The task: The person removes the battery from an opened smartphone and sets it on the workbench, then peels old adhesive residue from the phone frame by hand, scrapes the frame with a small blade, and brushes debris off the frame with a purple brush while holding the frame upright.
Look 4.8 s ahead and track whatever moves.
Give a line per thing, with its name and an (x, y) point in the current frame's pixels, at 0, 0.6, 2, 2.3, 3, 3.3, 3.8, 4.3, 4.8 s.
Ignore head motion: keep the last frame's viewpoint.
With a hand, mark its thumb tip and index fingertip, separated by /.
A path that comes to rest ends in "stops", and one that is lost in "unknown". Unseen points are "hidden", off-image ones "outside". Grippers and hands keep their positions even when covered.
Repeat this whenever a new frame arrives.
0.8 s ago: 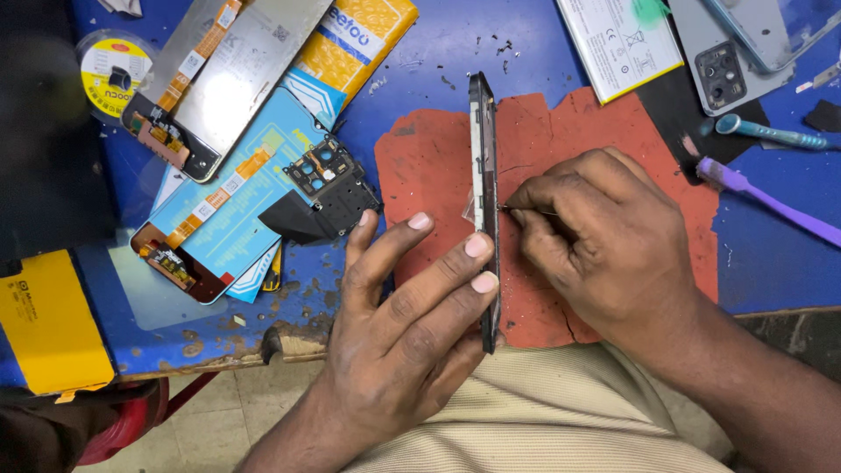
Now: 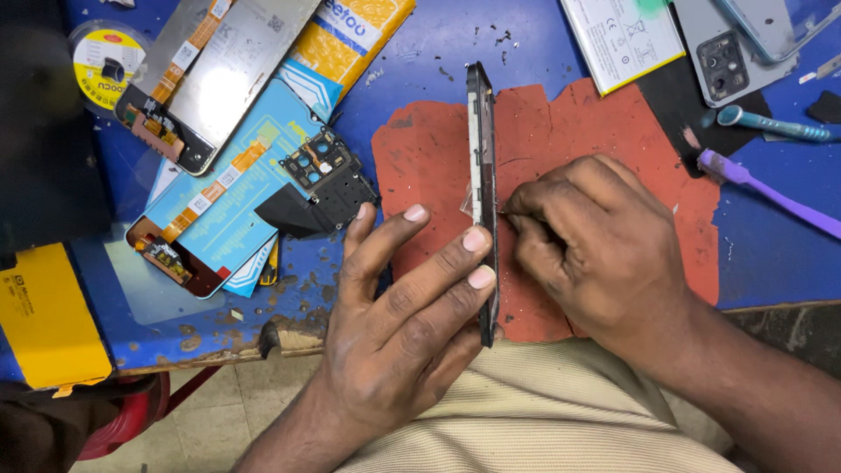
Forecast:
small metal blade: (505, 214) (506, 254) (505, 264) (505, 252) (507, 264) (505, 285) stops
right hand: (517, 229)/(521, 208) (523, 265)/(523, 245) (523, 280)/(523, 259) (526, 267)/(524, 249) (521, 280)/(526, 263) (516, 298)/(523, 279) (520, 300)/(524, 282) (516, 308)/(521, 287) (523, 296)/(527, 278)

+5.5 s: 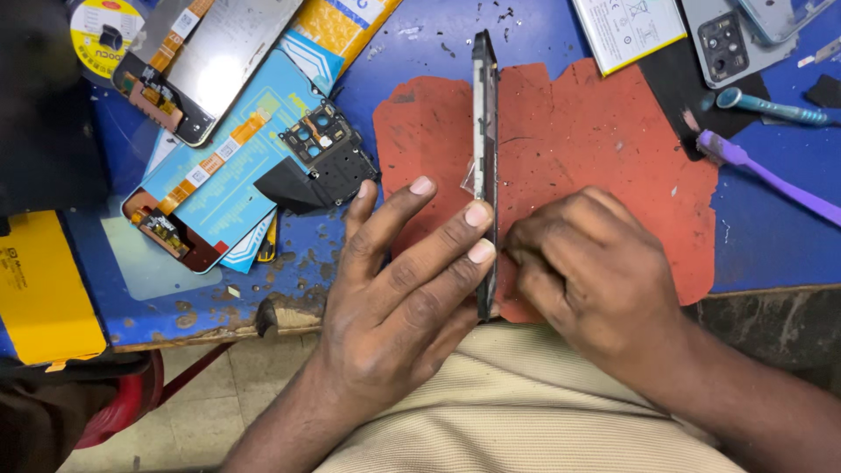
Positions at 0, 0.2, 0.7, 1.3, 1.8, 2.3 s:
smartphone frame: (485, 175) (484, 174) (484, 175) (481, 185) (427, 163) (452, 279)
small metal blade: (503, 250) (503, 232) (502, 263) (594, 228) (634, 256) (634, 256)
purple brush: (773, 177) (773, 177) (773, 177) (773, 177) (734, 167) (706, 173)
left hand: (476, 295)/(483, 251) (470, 296)/(480, 255) (474, 299)/(480, 254) (499, 301)/(456, 247) (449, 269)/(395, 145) (489, 314)/(494, 129)
right hand: (518, 257)/(520, 233) (522, 251)/(523, 231) (520, 275)/(521, 257) (621, 254)/(615, 231) (795, 208)/(816, 178) (747, 192)/(767, 173)

